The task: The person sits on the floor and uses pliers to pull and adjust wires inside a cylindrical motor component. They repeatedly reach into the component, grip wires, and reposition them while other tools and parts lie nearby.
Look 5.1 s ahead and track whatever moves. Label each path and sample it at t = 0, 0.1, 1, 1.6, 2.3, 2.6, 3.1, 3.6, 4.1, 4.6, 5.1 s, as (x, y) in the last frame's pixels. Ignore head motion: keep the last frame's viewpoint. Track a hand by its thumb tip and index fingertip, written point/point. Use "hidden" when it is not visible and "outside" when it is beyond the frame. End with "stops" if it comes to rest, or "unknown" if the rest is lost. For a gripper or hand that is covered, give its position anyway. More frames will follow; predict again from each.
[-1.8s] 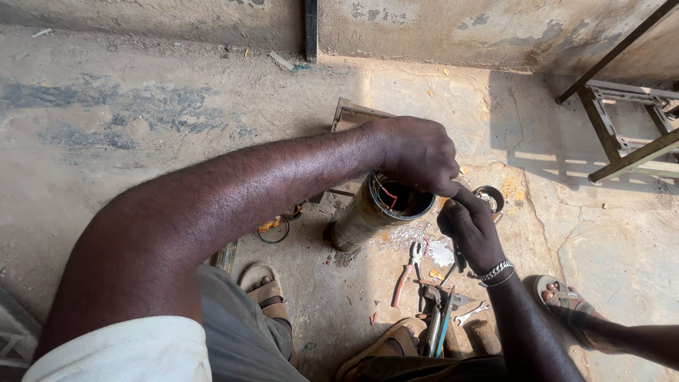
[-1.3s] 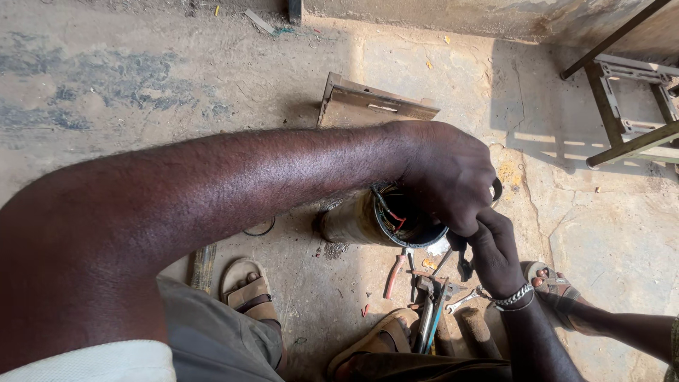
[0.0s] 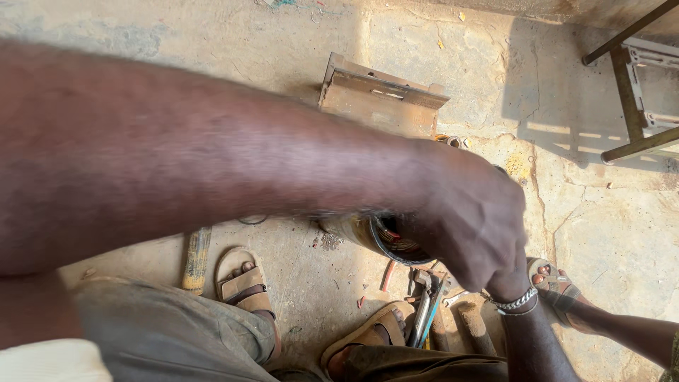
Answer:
cylindrical metal motor housing: (377, 233) (388, 250) (397, 312) (389, 283) (428, 312) (445, 317) (431, 321) (436, 318) (426, 289) (429, 304) (425, 313)
teal-handled cutting pliers: (466, 267) (466, 268) (481, 261) (493, 255) (530, 302) (586, 338) outside (415, 368) outside (419, 356) (404, 350)
short black cable piece: hidden hidden (365, 212) (365, 195) (413, 222) (382, 216) (382, 216) (382, 216) (404, 224) (390, 219) (384, 204)
left hand: (476, 236)/(484, 244) (477, 247)/(493, 255) (577, 331)/(473, 259) (563, 291)/(458, 241) (447, 240)/(451, 233) (467, 380)/(468, 327) outside/(456, 358) outside/(423, 340) (437, 264)/(433, 245) (448, 300)/(450, 284) (422, 259)/(414, 247)
right hand: (475, 231)/(466, 225) (475, 225)/(464, 220) (481, 238)/(472, 250) (476, 258)/(474, 246) (554, 264)/(535, 228) outside outside outside outside/(381, 371) outside/(395, 370) outside/(393, 361)

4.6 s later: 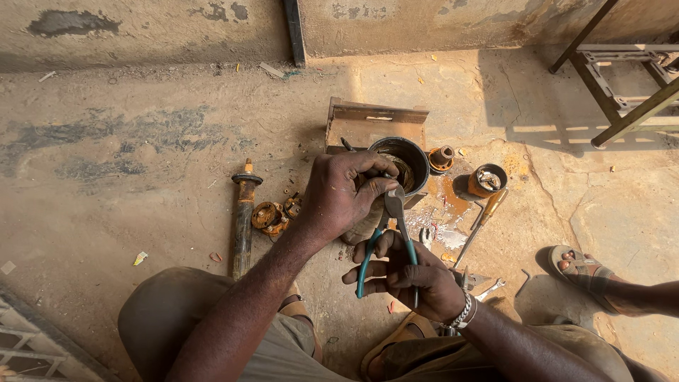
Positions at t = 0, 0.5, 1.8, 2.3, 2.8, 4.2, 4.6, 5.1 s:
cylindrical metal motor housing: (384, 188) (380, 189) (381, 187) (380, 189) (391, 197) (402, 181) (396, 179) (393, 180)
teal-handled cutting pliers: (390, 236) (388, 250) (383, 223) (420, 215) (486, 169) (447, 163) stops
short black cable piece: (359, 155) (354, 147) (367, 159) (363, 245) (360, 316) stops
short bent red wire: hidden hidden hidden hidden hidden hidden (356, 175) (364, 161)
left hand: (395, 183)/(393, 171) (369, 151)/(365, 148) (377, 170)/(374, 152) (369, 170)/(364, 142) (385, 158)/(386, 169) (403, 148)/(394, 149) (373, 173)/(383, 154) (384, 157)/(385, 164)
right hand: (392, 281)/(378, 251) (387, 286)/(381, 261) (388, 255)/(379, 230) (393, 240)/(397, 216) (450, 184)/(456, 165) (423, 187)/(430, 161) (422, 186)/(428, 160) (418, 190)/(425, 163)

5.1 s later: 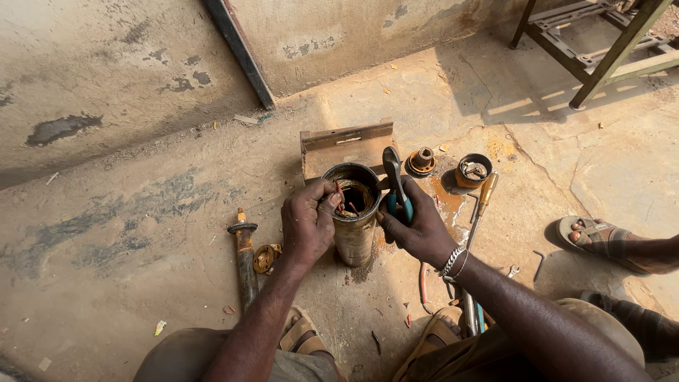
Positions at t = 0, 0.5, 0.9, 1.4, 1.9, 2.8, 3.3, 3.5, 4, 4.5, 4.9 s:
teal-handled cutting pliers: (396, 186) (393, 187) (392, 190) (392, 191) (390, 195) (407, 163) (398, 199) (406, 170) (391, 176) (397, 192) (390, 222)
short bent red wire: (338, 191) (334, 205) (256, 144) (274, 152) stops
short straight red wire: (353, 208) (353, 208) (353, 208) (347, 198) (297, 122) (389, 282) stops
left hand: (337, 193)/(341, 199) (330, 189)/(337, 196) (295, 218)/(288, 175) (352, 215)/(347, 200) (323, 133)/(326, 128) (396, 219)/(329, 185) (347, 230)/(362, 158) (360, 234)/(358, 164) (366, 245)/(337, 181) (333, 253)/(352, 178) (364, 252)/(332, 182)
right hand: (378, 216)/(379, 188) (378, 214)/(377, 190) (377, 220)/(376, 191) (377, 221)/(376, 191) (378, 225)/(380, 191) (384, 195)/(397, 176) (377, 226)/(384, 191) (382, 216)/(388, 163) (382, 224)/(379, 179) (363, 248)/(386, 180) (361, 247)/(379, 213)

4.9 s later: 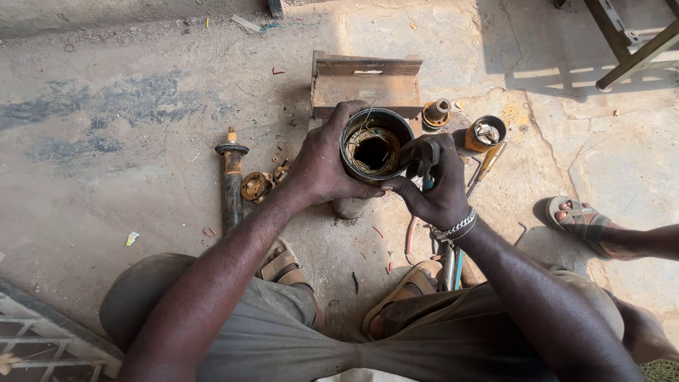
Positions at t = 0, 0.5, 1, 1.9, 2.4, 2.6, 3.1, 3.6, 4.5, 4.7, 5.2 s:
cylindrical metal motor housing: (371, 156) (382, 139) (371, 144) (373, 149) (366, 155) (364, 152) (363, 163) (338, 184) (344, 168) (332, 176) (319, 179)
teal-handled cutting pliers: (424, 164) (451, 113) (445, 119) (430, 112) (430, 120) (438, 111) (452, 113) (411, 111) (394, 122) (399, 97) (410, 75)
left hand: (388, 192)/(369, 107) (405, 173)/(388, 75) (376, 162)/(376, 106) (365, 154)/(368, 127) (365, 133)/(366, 119) (381, 132)/(388, 115) (409, 153)/(406, 149) (421, 100)/(431, 101) (419, 94)/(423, 68) (422, 122)/(426, 48) (446, 154)/(416, 61)
right hand: (385, 187)/(416, 153) (411, 146)/(433, 114) (412, 147)/(424, 125) (416, 137)/(413, 118) (414, 140)/(412, 122) (430, 141)/(436, 89) (440, 127)/(467, 101) (421, 114)/(428, 107) (397, 172)/(405, 168) (389, 153)/(436, 67) (397, 99)/(405, 66)

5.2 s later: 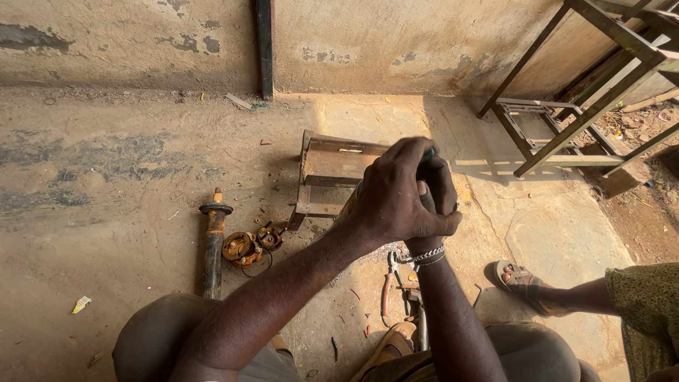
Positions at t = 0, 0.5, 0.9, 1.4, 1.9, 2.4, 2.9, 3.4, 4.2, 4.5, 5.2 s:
cylindrical metal motor housing: (356, 238) (360, 237) (369, 227) (366, 232) (357, 233) (352, 233) (356, 228) (383, 214) (390, 222) (379, 221) (373, 214)
teal-handled cutting pliers: (426, 164) (462, 197) (442, 201) (422, 203) (411, 195) (389, 190) (402, 184) (424, 209) (426, 224) (416, 220) (465, 195)
left hand: (458, 221)/(434, 156) (449, 213)/(463, 120) (378, 203)/(397, 166) (364, 202)/(374, 174) (367, 184)/(381, 166) (363, 188)/(371, 163) (370, 197)/(374, 166) (374, 216)/(390, 182) (391, 209)/(390, 190) (371, 209)/(375, 190) (457, 179)/(462, 168)
right hand: (418, 180)/(417, 158) (507, 190)/(496, 191) (419, 205)/(421, 190) (404, 216)/(406, 195) (391, 204)/(404, 190) (382, 204)/(396, 190) (392, 190)/(393, 189) (412, 211)/(404, 210) (410, 216)/(403, 216) (405, 211)/(396, 208) (479, 217)/(517, 153)

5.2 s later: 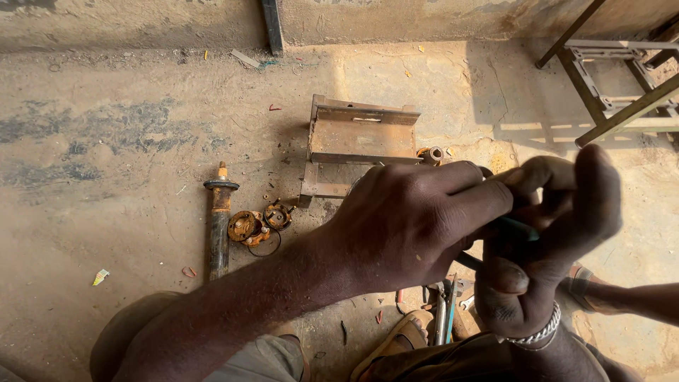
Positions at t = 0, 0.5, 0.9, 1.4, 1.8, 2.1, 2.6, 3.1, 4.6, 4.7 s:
cylindrical metal motor housing: (373, 224) (366, 219) (368, 219) (363, 221) (369, 220) (376, 220) (389, 218) (375, 228) (377, 220) (375, 220)
teal-handled cutting pliers: (493, 239) (401, 199) (396, 200) (410, 189) (411, 136) (423, 185) (508, 209) (450, 214) (439, 222) (436, 226)
left hand: (484, 209)/(493, 195) (421, 144)/(406, 125) (418, 150)/(409, 126) (431, 156)/(421, 137) (463, 270)/(405, 116) (457, 234)/(426, 177) (428, 247)/(429, 168) (370, 224)/(382, 158) (370, 218)/(384, 153) (366, 230)/(383, 162)
right hand: (511, 288)/(594, 174) (457, 277)/(539, 223) (447, 263)/(517, 203) (403, 217)/(472, 134) (377, 214)/(415, 124) (382, 201)/(401, 148) (582, 215)/(546, 186) (417, 224)/(411, 184) (415, 230)/(408, 191) (410, 230)/(406, 189)

